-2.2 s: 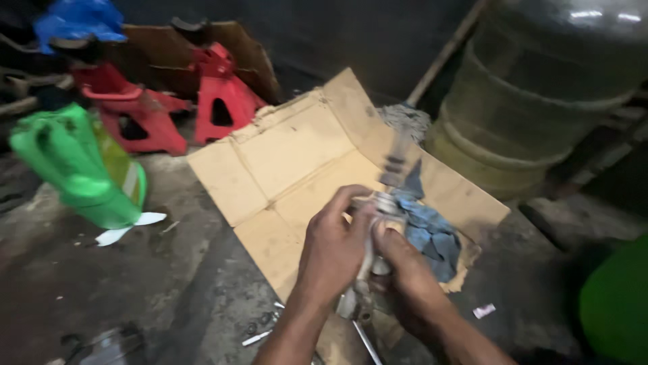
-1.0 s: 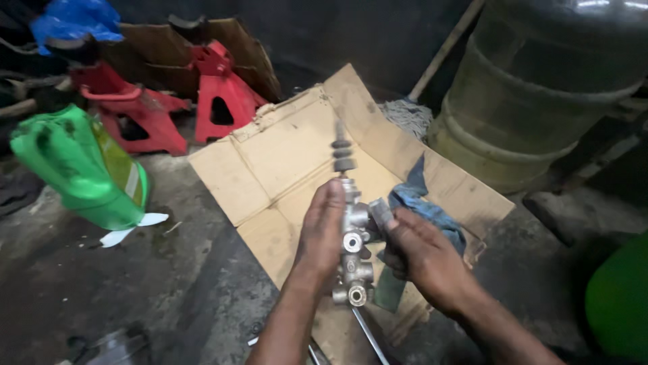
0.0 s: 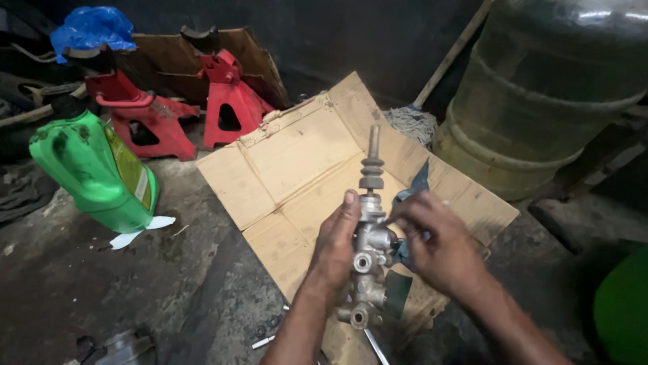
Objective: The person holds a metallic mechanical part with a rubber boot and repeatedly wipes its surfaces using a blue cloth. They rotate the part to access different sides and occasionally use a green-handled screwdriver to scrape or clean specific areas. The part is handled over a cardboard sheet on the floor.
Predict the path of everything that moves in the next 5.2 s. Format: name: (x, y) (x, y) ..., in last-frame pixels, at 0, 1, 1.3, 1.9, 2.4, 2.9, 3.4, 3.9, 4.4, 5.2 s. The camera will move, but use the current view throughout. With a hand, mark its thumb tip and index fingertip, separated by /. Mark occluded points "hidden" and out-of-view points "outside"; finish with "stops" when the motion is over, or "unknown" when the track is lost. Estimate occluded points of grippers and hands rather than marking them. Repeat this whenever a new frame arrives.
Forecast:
metal master cylinder with rubber boot: (370, 243) (364, 240) (359, 242) (349, 238) (335, 241) (339, 238) (324, 231) (321, 227) (332, 232) (341, 232)
small gray abrasive strip: (387, 221) (380, 217) (379, 220) (401, 212) (359, 247) (354, 249) (347, 265) (347, 264) (348, 249) (360, 245)
left hand: (346, 193)/(376, 212) (329, 191)/(374, 213) (326, 186)/(366, 211) (317, 189)/(359, 181) (303, 198)/(349, 181) (305, 195)/(349, 186) (292, 194)/(334, 178) (283, 191)/(325, 174) (290, 194)/(332, 179) (304, 197)/(346, 190)
right hand: (400, 230)/(389, 221) (403, 227)/(392, 214) (403, 231)/(391, 216) (411, 218)/(409, 212) (371, 250)/(369, 237) (372, 267)/(366, 249) (366, 277)/(354, 256) (361, 278)/(356, 266) (370, 280)/(357, 257) (373, 264)/(371, 251)

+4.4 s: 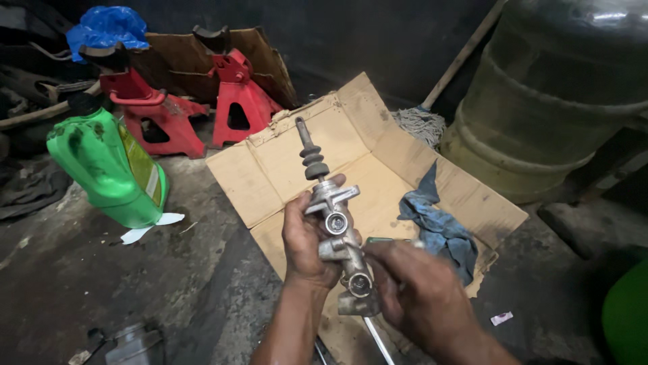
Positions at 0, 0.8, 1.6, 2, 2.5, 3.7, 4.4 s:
metal master cylinder with rubber boot: (340, 231) (348, 231) (357, 233) (352, 235) (336, 235) (358, 247) (356, 248)
small gray abrasive strip: (356, 247) (368, 244) (373, 235) (367, 253) (354, 275) (373, 239) (378, 240)
left hand: (299, 192)/(341, 178) (312, 196)/(354, 189) (327, 199)/(366, 212) (322, 196)/(364, 193) (306, 188)/(352, 182) (332, 201)/(374, 193) (332, 204)/(374, 196)
right hand: (378, 279)/(365, 255) (381, 263)/(379, 250) (381, 242)/(386, 236) (381, 259)/(380, 247) (367, 272)/(368, 266) (388, 252)/(386, 242) (388, 249)/(389, 242)

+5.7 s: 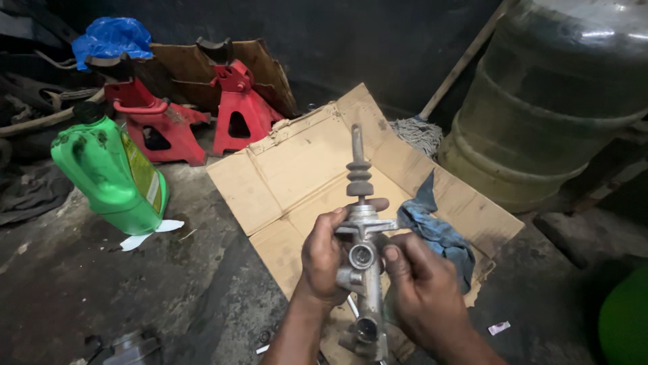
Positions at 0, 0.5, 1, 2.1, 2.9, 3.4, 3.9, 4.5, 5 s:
metal master cylinder with rubber boot: (364, 255) (362, 254) (368, 252) (373, 250) (375, 251) (376, 251) (350, 241) (334, 281) (339, 274)
blue cloth: (435, 228) (435, 228) (435, 228) (435, 228) (435, 228) (435, 228) (435, 228) (429, 273) (436, 257)
small gray abrasive strip: (382, 241) (376, 242) (384, 228) (403, 213) (404, 218) (400, 219) (395, 256) (388, 305) (388, 305)
left hand: (337, 208)/(384, 203) (324, 212)/(370, 202) (336, 211)/(374, 204) (338, 217)/(369, 205) (333, 221)/(364, 206) (332, 221)/(362, 205) (312, 205)/(339, 190) (320, 243)/(327, 254) (294, 236)/(329, 247)
right hand: (394, 248)/(392, 251) (384, 247)/(381, 268) (384, 241)/(391, 236) (403, 227)/(407, 225) (400, 229)/(406, 232) (397, 231)/(402, 232) (419, 263)/(418, 260) (433, 285)/(446, 284) (443, 213)/(447, 214)

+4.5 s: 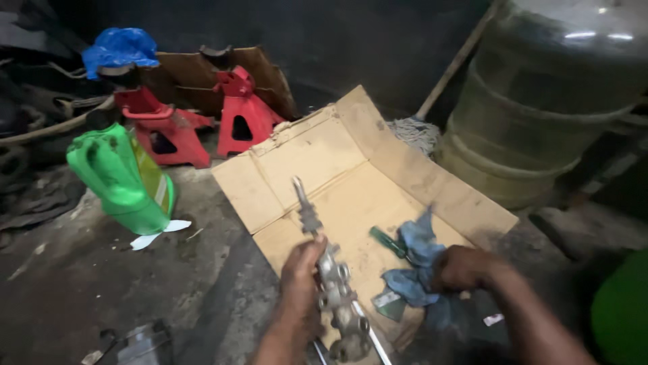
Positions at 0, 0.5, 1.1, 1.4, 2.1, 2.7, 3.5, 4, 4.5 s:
metal master cylinder with rubber boot: (332, 276) (338, 270) (313, 254) (314, 241) (296, 237) (282, 229) (296, 236) (302, 239) (304, 240)
blue cloth: (417, 264) (423, 249) (380, 315) (325, 230) (331, 291) (424, 257) (363, 252) (371, 250) (366, 280)
left hand: (318, 239)/(325, 250) (294, 234)/(327, 243) (269, 229)/(304, 226) (273, 224)/(303, 219) (240, 234)/(293, 220) (235, 219)/(284, 215) (267, 219)/(292, 223) (275, 222)/(298, 225) (275, 221)/(298, 226)
right hand: (430, 280)/(443, 279) (437, 209)/(441, 210) (404, 317)/(388, 308) (341, 281)/(334, 251) (339, 294)/(335, 252) (438, 207)/(442, 224) (376, 273)/(404, 274) (420, 221)/(409, 226) (381, 243)/(380, 262)

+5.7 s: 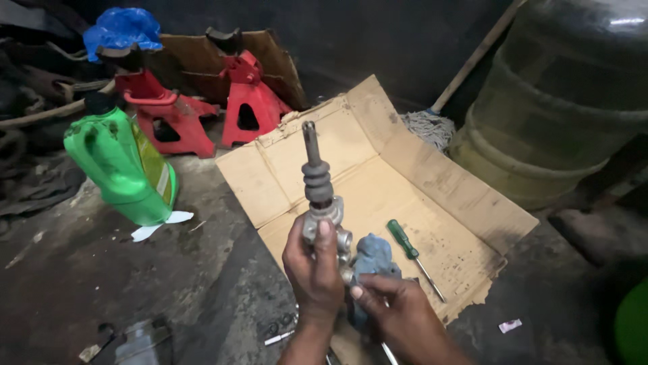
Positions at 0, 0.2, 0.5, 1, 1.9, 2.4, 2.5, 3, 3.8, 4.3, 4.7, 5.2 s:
metal master cylinder with rubber boot: (328, 223) (327, 223) (299, 228) (330, 228) (305, 227) (339, 223) (343, 225) (337, 240) (334, 220) (297, 231) (328, 217) (333, 221)
blue cloth: (372, 266) (370, 279) (393, 266) (361, 289) (393, 278) (386, 309) (383, 326) (413, 294) (375, 317) (394, 336) stops
green-handled screwdriver: (407, 245) (407, 245) (407, 245) (407, 245) (407, 245) (407, 245) (407, 245) (407, 245) (407, 245) (407, 245) (439, 200) (446, 300)
left hand: (323, 223)/(335, 215) (319, 222)/(331, 205) (254, 217)/(297, 216) (318, 211)/(333, 217) (267, 216)/(302, 217) (336, 210)/(336, 206) (331, 202)/(345, 212) (309, 204)/(341, 217) (347, 220)/(337, 204) (276, 210)/(292, 207) (305, 200)/(334, 212) (323, 202)/(340, 210)
right hand: (357, 289)/(351, 283) (377, 266)/(365, 271) (420, 224)/(411, 233) (367, 283)/(358, 268) (410, 237)/(400, 246) (378, 272)/(378, 263) (377, 285)/(375, 273) (421, 231)/(434, 226) (363, 291)/(355, 292) (432, 274)/(442, 270) (419, 232)/(413, 238) (378, 280)/(389, 268)

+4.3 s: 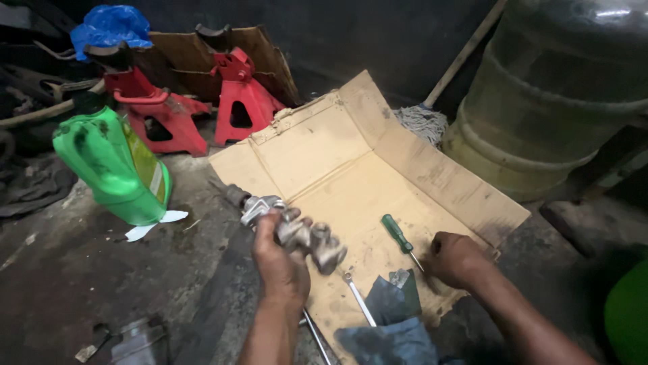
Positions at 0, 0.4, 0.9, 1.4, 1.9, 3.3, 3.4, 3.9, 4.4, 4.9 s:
metal master cylinder with rubber boot: (290, 229) (320, 214) (325, 218) (329, 218) (303, 227) (314, 225) (319, 228) (365, 257) (313, 229) (322, 232)
blue cloth: (390, 330) (390, 330) (390, 330) (390, 330) (390, 330) (386, 336) (405, 326) (408, 282) (357, 234) (442, 239)
green-handled screwdriver: (401, 238) (434, 194) (448, 283) (442, 255) (439, 262) (401, 249) (432, 222) (489, 196) (423, 213) (436, 185)
left hand: (269, 208)/(284, 205) (297, 198)/(326, 209) (314, 200)/(332, 207) (321, 203)/(335, 207) (276, 217)/(310, 208) (291, 203)/(341, 217) (301, 203)/(353, 218) (360, 233)/(377, 254) (294, 213)/(325, 216) (325, 219)/(324, 214)
right hand: (425, 269)/(435, 265) (411, 228)/(406, 233) (370, 275)/(381, 264) (374, 263)/(379, 264) (373, 261)/(370, 265) (403, 301)/(400, 294) (408, 279)/(416, 278) (438, 214)/(438, 213) (403, 234)/(406, 252) (445, 204)/(434, 188)

